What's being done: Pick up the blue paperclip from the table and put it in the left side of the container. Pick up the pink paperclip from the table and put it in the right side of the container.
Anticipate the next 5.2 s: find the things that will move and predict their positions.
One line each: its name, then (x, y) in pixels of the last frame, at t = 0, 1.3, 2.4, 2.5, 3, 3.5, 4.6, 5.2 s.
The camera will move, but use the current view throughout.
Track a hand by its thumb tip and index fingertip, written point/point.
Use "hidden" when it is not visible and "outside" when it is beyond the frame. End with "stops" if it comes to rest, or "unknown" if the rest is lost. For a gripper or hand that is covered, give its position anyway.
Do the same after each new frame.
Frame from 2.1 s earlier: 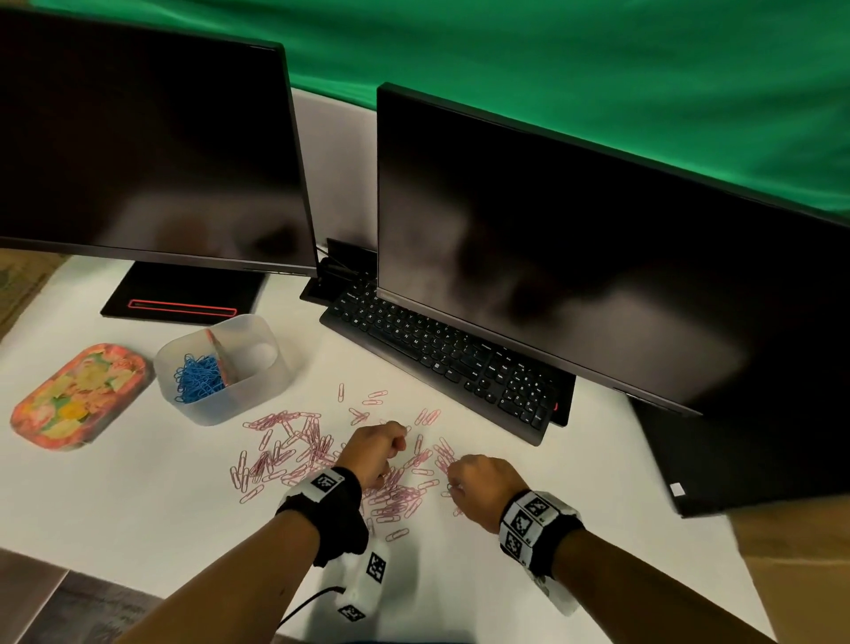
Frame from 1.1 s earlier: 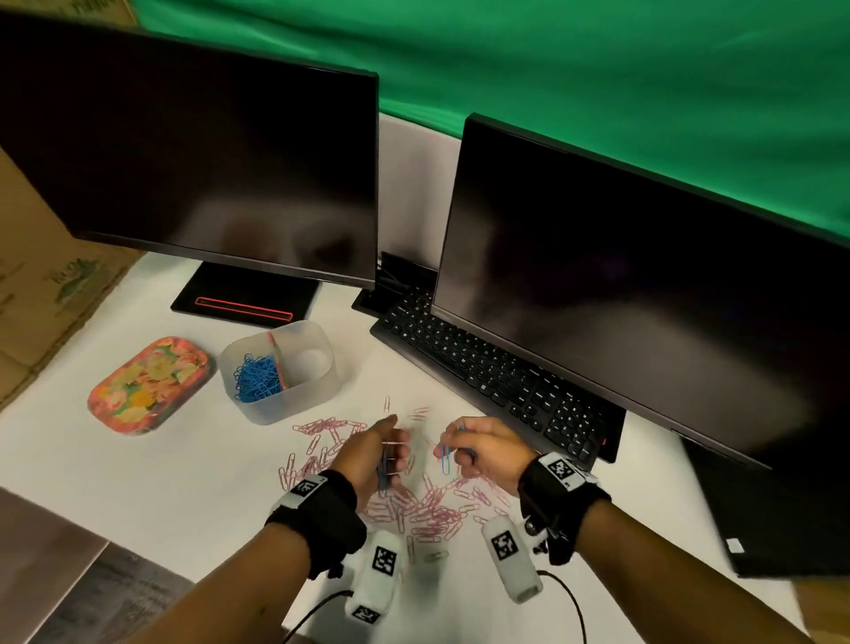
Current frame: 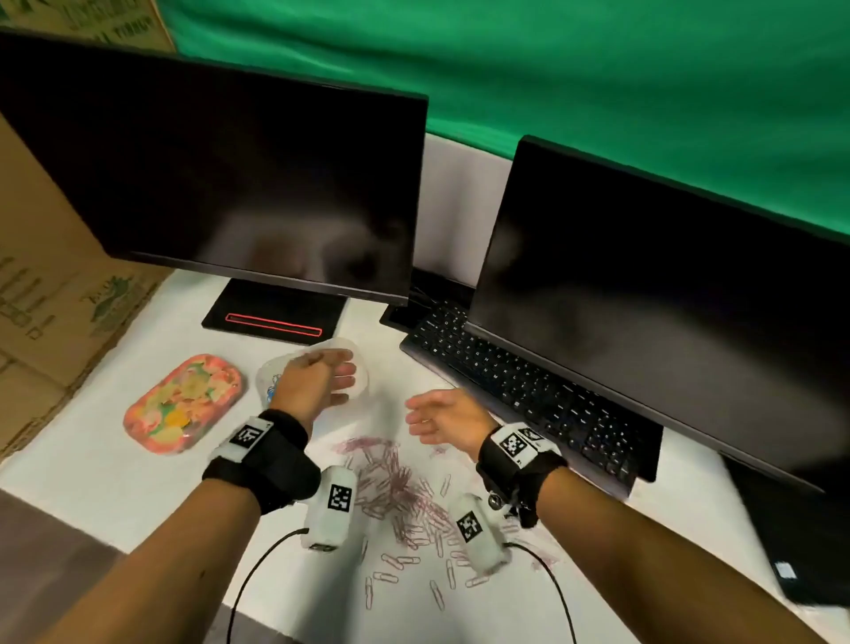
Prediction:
bunch of pink paperclips: (405, 502) (405, 502) (405, 502) (405, 502) (436, 511) (445, 512) (437, 516) (433, 506)
left hand: (334, 362)/(349, 358) (509, 413)/(515, 410) (434, 501)/(460, 460) (415, 483)/(428, 436) (415, 515)/(418, 457) (444, 521)/(450, 467) (415, 559)/(423, 461) (424, 492)/(435, 485)
right hand: (415, 407)/(402, 407) (522, 522)/(506, 475) (473, 463)/(471, 416) (463, 453)/(462, 409) (466, 518)/(463, 462) (455, 513)/(472, 467) (453, 564)/(454, 472) (453, 493)/(441, 483)

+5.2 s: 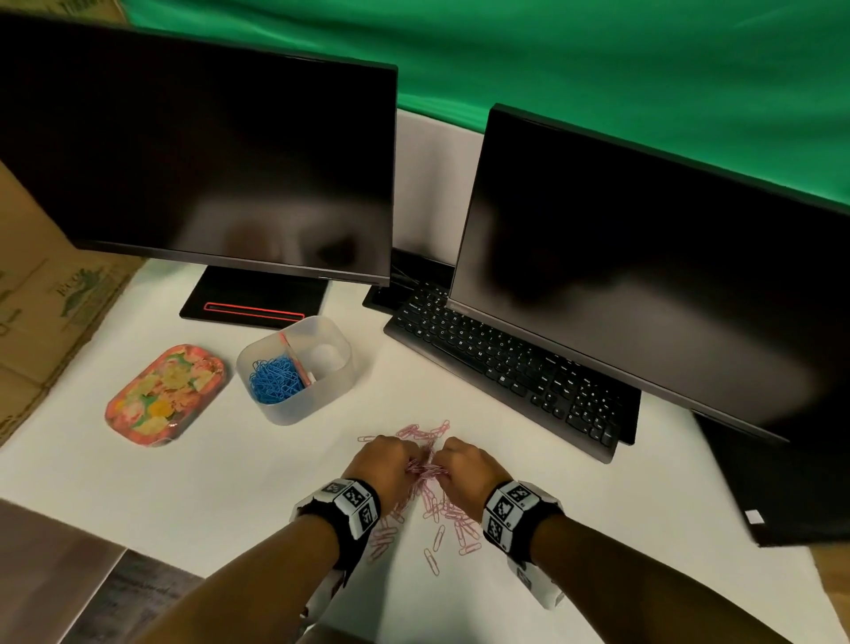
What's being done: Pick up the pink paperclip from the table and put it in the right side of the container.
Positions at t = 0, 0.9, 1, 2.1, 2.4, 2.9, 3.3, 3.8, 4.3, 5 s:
clear divided plastic container: (297, 369) (297, 369) (297, 369) (393, 377) (394, 374) stops
bunch of pink paperclips: (425, 478) (422, 481) (422, 481) (422, 481) (422, 481) (422, 481) (411, 492) (430, 499) (415, 489) (414, 503)
left hand: (415, 467)/(426, 460) (336, 356)/(328, 347) (342, 356)/(337, 353) (354, 405)/(363, 381) (351, 398)/(358, 385) (333, 394)/(332, 364) (372, 495)/(399, 443) (393, 522)/(420, 459) (409, 514)/(406, 466) (416, 432)/(415, 418)
right hand: (444, 466)/(432, 458) (446, 452)/(441, 448) (449, 452)/(443, 447) (425, 364)/(421, 370) (419, 369)/(416, 362) (440, 459)/(438, 415) (429, 498)/(415, 449) (452, 516)/(441, 457) (423, 502)/(417, 466) (449, 485)/(444, 478)

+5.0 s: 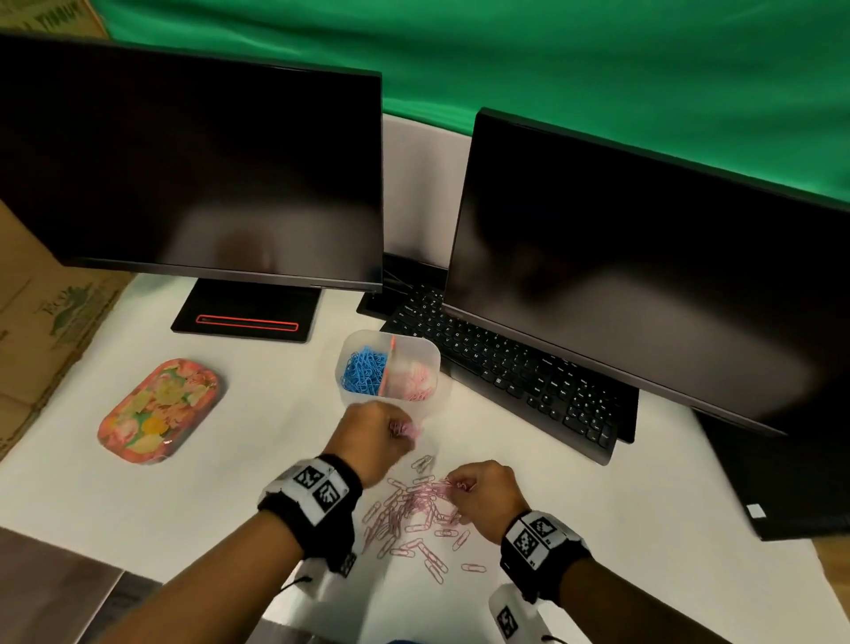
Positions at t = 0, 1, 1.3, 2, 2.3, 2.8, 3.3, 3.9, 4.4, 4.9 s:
bunch of pink paperclips: (416, 510) (416, 510) (416, 510) (422, 528) (431, 524) (431, 510) (423, 494) (435, 502) stops
left hand: (414, 441)/(413, 426) (330, 486)/(337, 473) (339, 529)/(338, 510) (374, 573)/(378, 480) (398, 555)/(395, 525) (407, 555)/(402, 466) (409, 502)/(416, 504) (422, 397)/(421, 392) (391, 365)/(406, 362) (375, 446)/(384, 439)
right hand: (449, 492)/(444, 484) (415, 368)/(412, 360) (454, 381)/(437, 374) (462, 547)/(446, 504) (442, 601)/(441, 594) (458, 556)/(473, 471) (423, 500)/(418, 491) (449, 496)/(445, 492) (443, 406)/(440, 406) (418, 372)/(415, 357)

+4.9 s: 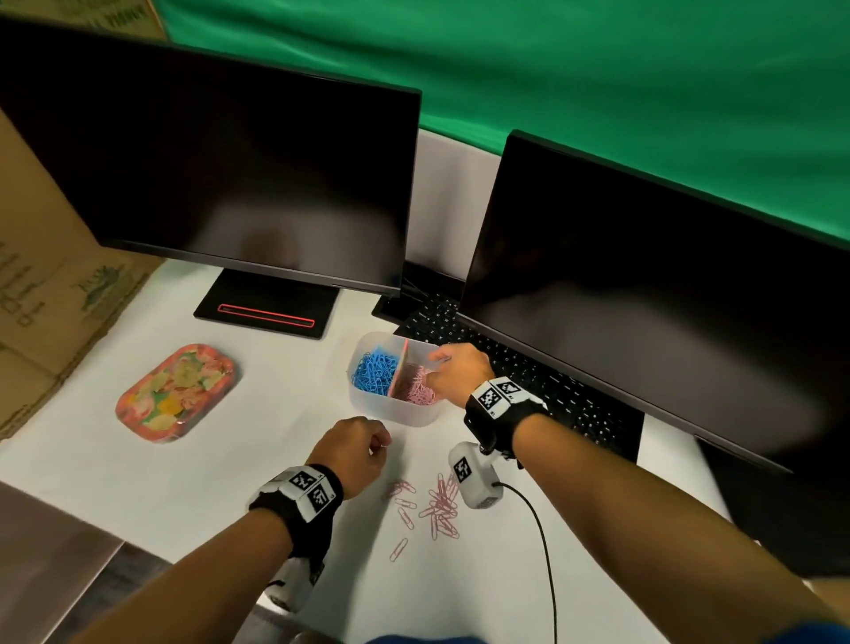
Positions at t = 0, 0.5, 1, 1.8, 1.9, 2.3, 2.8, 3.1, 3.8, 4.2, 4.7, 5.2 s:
bunch of pink paperclips: (432, 506) (438, 522) (432, 521) (430, 512) (430, 512) (434, 384) (422, 386) stops
left hand: (380, 445)/(389, 439) (399, 535)/(436, 494) (409, 543)/(410, 494) (397, 493)/(402, 490) (402, 485)/(407, 480) (432, 385)/(430, 380) (392, 467)/(404, 453) (402, 527)/(395, 503) (397, 509)/(401, 500) (400, 508)/(404, 500) (421, 403)/(421, 403) (393, 468)/(390, 467)
right hand: (428, 376)/(426, 362) (461, 524)/(439, 475) (444, 538)/(446, 484) (452, 493)/(442, 498) (459, 488)/(451, 491) (458, 397)/(451, 395) (446, 389)/(431, 392) (445, 518)/(408, 474) (442, 555)/(446, 504) (453, 528)/(450, 518) (451, 501)/(457, 497) (433, 378)/(435, 387)

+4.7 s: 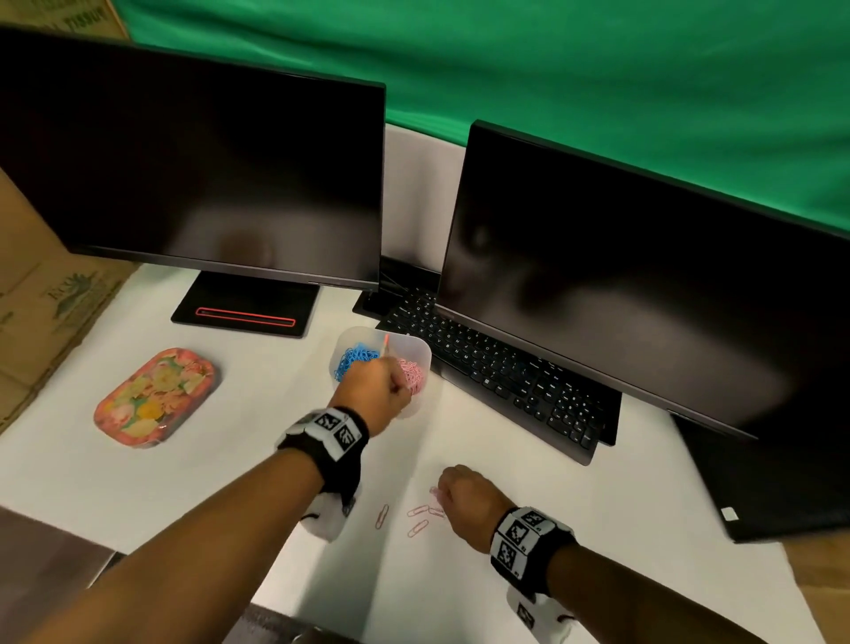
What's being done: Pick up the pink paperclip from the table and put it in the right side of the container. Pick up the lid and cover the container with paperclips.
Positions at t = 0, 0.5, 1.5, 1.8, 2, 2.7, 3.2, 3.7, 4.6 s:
colorful floral lid: (155, 396) (155, 396) (155, 396) (155, 396) (155, 396) (155, 396) (155, 396) (168, 383) (390, 357)
left hand: (403, 393)/(403, 393) (378, 458)/(375, 458) (370, 472)/(380, 468) (392, 471)/(403, 476) (434, 508)/(439, 501) (398, 367)/(402, 367) (312, 345)/(319, 339) (201, 425)/(151, 378) (365, 395)/(398, 326)
right hand: (437, 488)/(443, 484) (414, 368)/(416, 377) (424, 515)/(408, 508) (441, 471)/(426, 463) (488, 453)/(470, 453) (437, 356)/(419, 356) (444, 378)/(432, 371) (427, 414)/(423, 396) (422, 352)/(425, 350)

